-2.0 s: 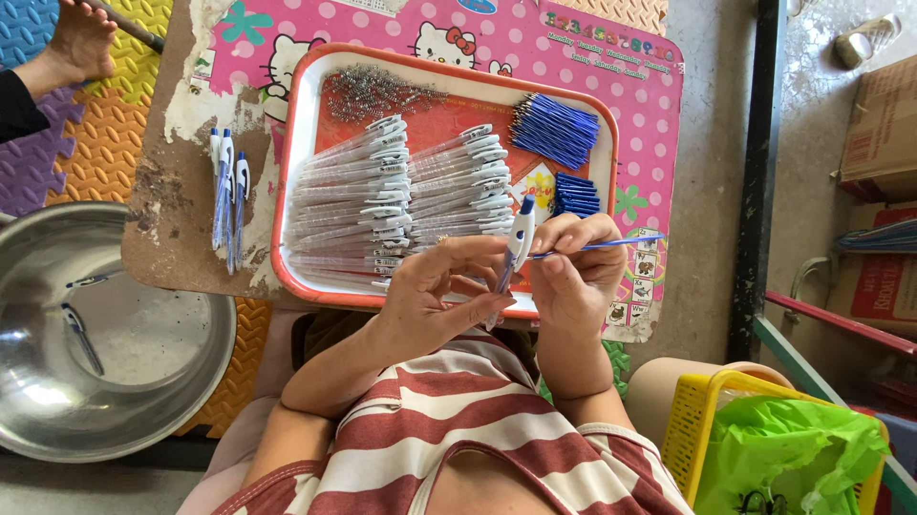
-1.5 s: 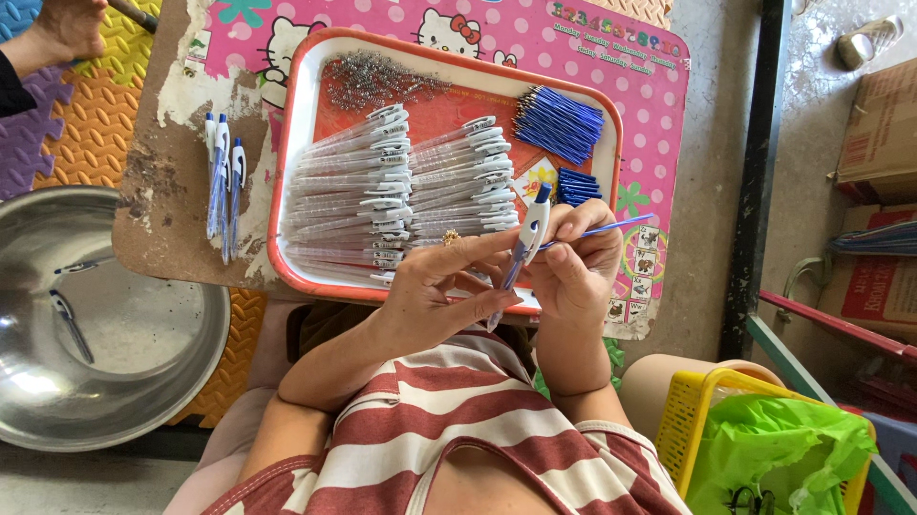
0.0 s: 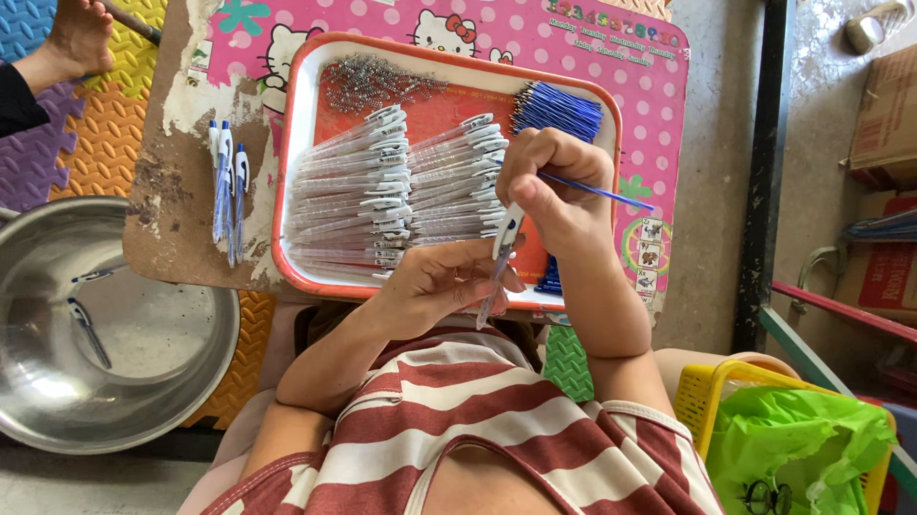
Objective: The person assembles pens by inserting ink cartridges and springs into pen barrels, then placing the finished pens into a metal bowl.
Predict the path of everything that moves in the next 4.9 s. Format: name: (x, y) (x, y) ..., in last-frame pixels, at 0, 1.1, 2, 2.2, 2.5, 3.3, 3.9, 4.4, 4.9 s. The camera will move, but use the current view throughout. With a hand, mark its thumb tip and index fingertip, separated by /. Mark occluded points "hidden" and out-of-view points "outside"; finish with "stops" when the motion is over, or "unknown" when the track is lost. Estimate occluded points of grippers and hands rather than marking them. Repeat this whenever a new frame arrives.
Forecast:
blue ink refill: (587, 189) (636, 226) (608, 264) (570, 253) (528, 236) (528, 210) (557, 204) (644, 181) (668, 192)
clear and white pen: (500, 260) (458, 266) (474, 281) (470, 269) (448, 213) (408, 53) (429, 131) (375, 5) (387, 37)
blue ink refill: hidden hidden hidden hidden hidden (474, 164) (503, 162) (603, 116) (624, 142)
left hand: (491, 286)/(512, 244) (454, 288)/(477, 249) (476, 293)/(492, 250) (468, 275)/(475, 257) (457, 228)/(457, 211) (419, 38)/(392, 59) (453, 130)/(453, 110) (395, 35)/(392, 25) (391, 65)/(387, 59)
right hand: (520, 187)/(518, 187) (609, 198)/(609, 194) (577, 228)/(559, 197) (518, 227)/(510, 226) (491, 211)/(483, 210) (484, 187)/(483, 176) (515, 169)/(516, 163) (614, 129)/(616, 127) (637, 159)/(639, 157)

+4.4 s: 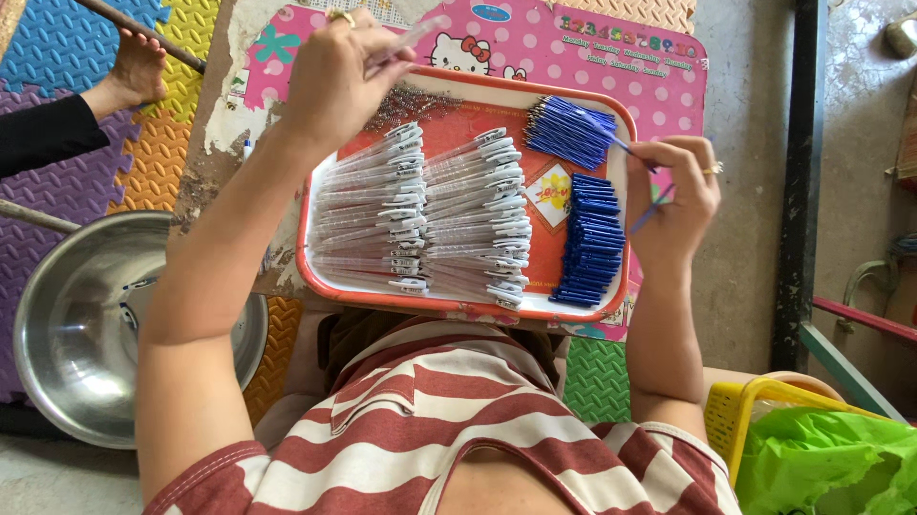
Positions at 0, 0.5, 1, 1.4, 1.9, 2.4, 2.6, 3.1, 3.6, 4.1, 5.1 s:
blue ink refill: (659, 203) (687, 212) (641, 215) (610, 145) (588, 226) (575, 257) (560, 246) (541, 223) (603, 280) (560, 273) (555, 242)
clear and white pen: (398, 46) (412, 69) (362, 185) (418, 293) (453, 252) (479, 225) (478, 219) (470, 205) hidden hidden hidden
clear and white pen: (257, 199) (257, 199) (257, 199) (257, 199) (257, 199) (257, 199) (257, 199) (251, 190) (260, 187) (384, 221) (485, 261)
dark blue pen plunger: hidden hidden hidden hidden hidden hidden hidden hidden hidden (372, 164) (495, 213)
blue ink refill: (616, 140) (641, 163) (617, 193) (575, 125) hidden hidden hidden hidden hidden hidden hidden
left hand: (417, 71)/(414, 62) (416, 95)/(412, 90) (358, 170)/(375, 151) (418, 287)/(423, 271) (451, 261)/(452, 250) (374, 248)/(359, 222) (234, 222)/(214, 203) (254, 212)/(248, 196) (272, 212)/(257, 209) (393, 261)/(389, 227) (481, 312)/(470, 259)
right hand: (627, 152)/(629, 151) (654, 180)/(656, 177) (616, 192)/(615, 190) (595, 126)/(593, 125) (572, 201)/(546, 186) (546, 226)/(540, 220) (535, 216)/(532, 206) (515, 201)/(509, 187) (588, 242)/(559, 221) (531, 287)/(554, 272) (504, 258)/(531, 250)

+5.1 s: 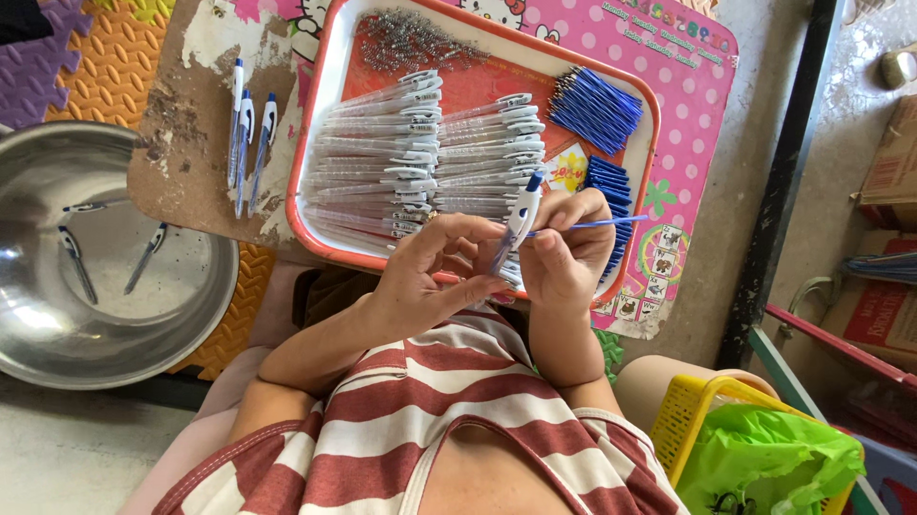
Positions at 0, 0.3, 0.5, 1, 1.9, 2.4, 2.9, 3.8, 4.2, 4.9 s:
blue ink refill: (593, 223) (591, 220) (588, 218) (605, 239) (580, 178) (666, 134) (670, 216) (603, 255) (549, 250) (561, 249)
clear and white pen: (514, 233) (515, 234) (519, 230) (516, 229) (512, 241) (517, 255) (485, 241) (538, 256) (502, 191) (466, 122)
dark blue pen plunger: (534, 182) (539, 184) (544, 180) (535, 175) (582, 159) (615, 148) (629, 180) hidden hidden hidden
left hand: (501, 288)/(499, 229) (508, 282)/(504, 231) (511, 282)/(508, 230) (508, 289)/(507, 233) (499, 274)/(512, 237) (492, 282)/(513, 248) (467, 267)/(482, 234) (502, 276)/(526, 243) (516, 190)/(516, 179) (458, 112)/(462, 109)
right hand: (535, 233)/(563, 228) (539, 232)/(564, 224) (540, 231)/(563, 223) (538, 228)/(564, 231) (549, 166)/(534, 180) (671, 109)/(618, 117) (651, 186)/(653, 181) (567, 236)/(561, 221) (520, 233)/(517, 221) (532, 228)/(536, 222)

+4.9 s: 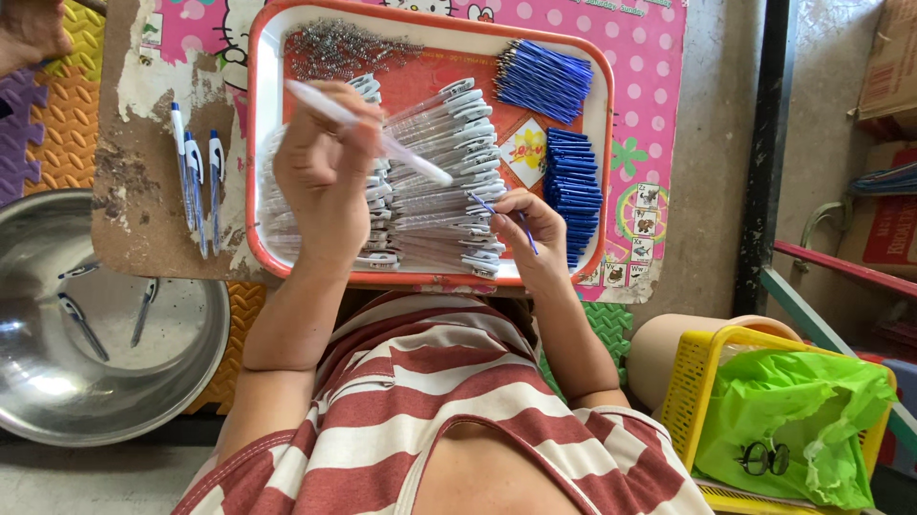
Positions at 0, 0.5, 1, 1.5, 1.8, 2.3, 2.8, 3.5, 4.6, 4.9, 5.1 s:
blue ink refill: (527, 233) (530, 251) (596, 227) (584, 81) (563, 113) (539, 153) (530, 110) (602, 170) (576, 250) (558, 256) (559, 242)
clear and white pen: (370, 133) (437, 225) outside (344, 98) (373, 149) (415, 166) (435, 121) (419, 112) hidden hidden hidden
clear and white pen: (216, 190) (216, 190) (216, 190) (216, 190) (216, 190) (216, 190) (216, 190) (216, 186) (446, 232) (461, 241) (471, 244)
dark blue pen plunger: hidden hidden hidden hidden hidden hidden hidden hidden (434, 175) (465, 188) (479, 198)
blue ink refill: (487, 206) (490, 222) (545, 186) (540, 69) hidden hidden hidden hidden hidden hidden hidden
left hand: (366, 123)/(373, 119) (457, 230)/(456, 217) (357, 18)/(352, 13) (347, 94)/(371, 75) (373, 154)/(372, 142) (385, 176)/(365, 134) (27, 204)/outside (238, 189)/(214, 185) (451, 261)/(458, 222) (463, 272)/(461, 230) (472, 277)/(469, 233)
right hand: (494, 218)/(498, 211) (504, 224)/(505, 216) (569, 198)/(573, 193) (564, 73)/(563, 64) (531, 97)/(530, 87) (497, 146)/(496, 138) (492, 103)/(491, 100) (559, 137)/(544, 156) (495, 248)/(528, 244) (478, 252)/(510, 250) (487, 249)/(518, 243)

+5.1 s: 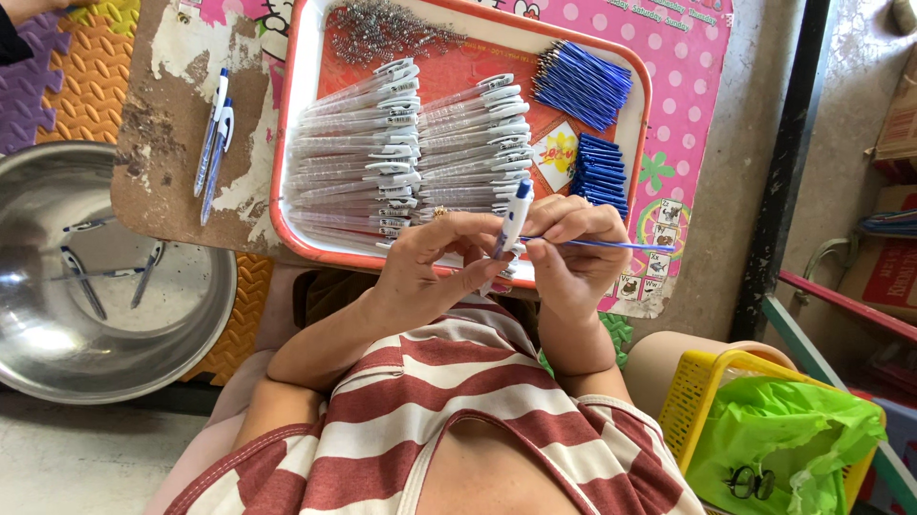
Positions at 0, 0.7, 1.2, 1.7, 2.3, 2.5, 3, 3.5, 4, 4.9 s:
blue ink refill: (599, 243) (595, 240) (638, 259) (583, 197) (714, 198) (743, 191) (644, 190) (659, 193) (592, 233) (565, 247)
clear and white pen: (506, 236) (510, 230) (498, 226) (510, 253) (503, 274) (499, 273) (492, 266) (494, 264) (481, 219) (350, 140)
dark blue pen plunger: (523, 190) (527, 173) (511, 165) (568, 162) (651, 158) (722, 94) (608, 156) (611, 149) hidden hidden
left hand: (506, 270)/(508, 225) (505, 269)/(504, 226) (495, 257)/(505, 221) (502, 271)/(523, 247) (494, 285)/(523, 265) (486, 284)/(513, 263) (483, 277)/(508, 256) (484, 278)/(506, 254) (396, 208)/(490, 193) (354, 126)/(350, 120)
right hand: (525, 242)/(556, 240) (526, 229)/(556, 235) (596, 232)/(568, 224) (546, 184)/(532, 198) (715, 123)/(658, 133) (732, 135)/(722, 121) (626, 165)/(623, 157) (639, 160)/(630, 152) (543, 209)/(538, 202) (521, 225)/(522, 220)

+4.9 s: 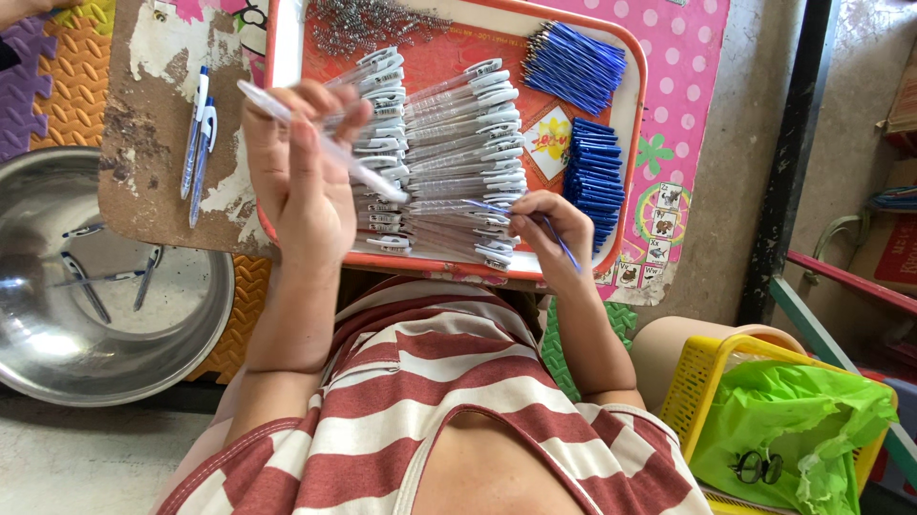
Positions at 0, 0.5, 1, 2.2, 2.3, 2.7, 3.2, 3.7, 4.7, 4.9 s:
blue ink refill: (559, 240) (546, 241) (593, 240) (595, 121) (574, 153) (519, 205) (535, 252) (550, 279) (598, 231) (595, 232)
clear and white pen: (324, 142) (444, 216) outside (347, 164) (367, 157) (407, 176) (455, 218) (464, 232) hidden hidden
clear and white pen: (193, 132) (193, 132) (193, 132) (193, 132) (193, 132) (193, 132) (193, 132) (190, 119) (181, 147) (339, 170)
blue ink refill: (494, 209) (490, 218) (548, 196) (562, 63) hidden hidden hidden hidden hidden hidden
left hand: (328, 127)/(323, 121) (456, 215)/(445, 216) outside (338, 146)/(357, 125) (355, 143)/(377, 120) (383, 154)/(419, 135) (103, 144)/(85, 110) (198, 162)/(171, 136) (206, 188)/(182, 138) (363, 218)/(346, 178)
right hand: (514, 219)/(514, 214) (508, 222)/(508, 216) (564, 209)/(566, 205) (562, 78)/(554, 73) (528, 118)/(518, 103) (458, 210)/(458, 186) (500, 229)/(495, 219) (528, 247)/(504, 229) (561, 224)/(580, 227) (550, 229)/(579, 226)

